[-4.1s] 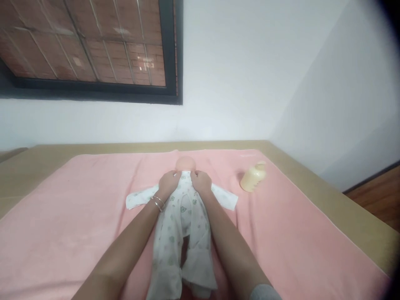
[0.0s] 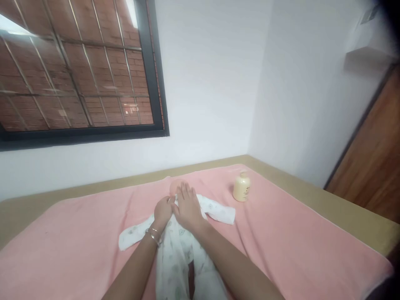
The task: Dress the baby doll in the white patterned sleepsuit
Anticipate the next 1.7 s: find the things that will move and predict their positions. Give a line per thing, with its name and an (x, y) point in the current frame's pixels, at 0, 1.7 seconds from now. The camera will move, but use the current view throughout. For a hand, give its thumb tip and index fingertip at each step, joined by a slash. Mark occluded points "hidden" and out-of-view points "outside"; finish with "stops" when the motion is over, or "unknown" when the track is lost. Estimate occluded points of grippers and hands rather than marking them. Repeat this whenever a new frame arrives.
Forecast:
right hand: (175, 204)/(176, 190) (169, 213)/(173, 195)

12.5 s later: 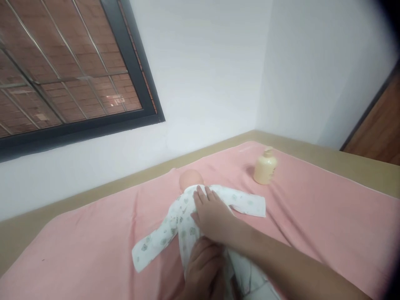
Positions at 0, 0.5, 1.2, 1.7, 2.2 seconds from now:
right hand: (193, 211)/(194, 190) (192, 214)/(187, 196) stops

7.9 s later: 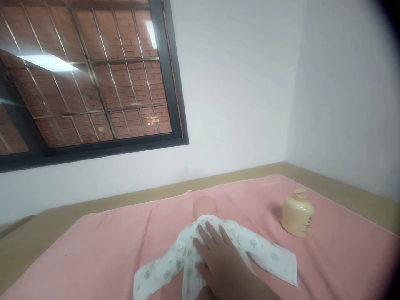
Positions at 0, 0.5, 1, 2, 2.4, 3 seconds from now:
white patterned sleepsuit: (209, 262) (209, 262) (216, 263) (217, 271) stops
right hand: (199, 266)/(192, 241) (220, 237)/(219, 249) (212, 213)/(217, 224) (211, 215)/(216, 227) (209, 220)/(214, 230) (215, 215)/(217, 226)

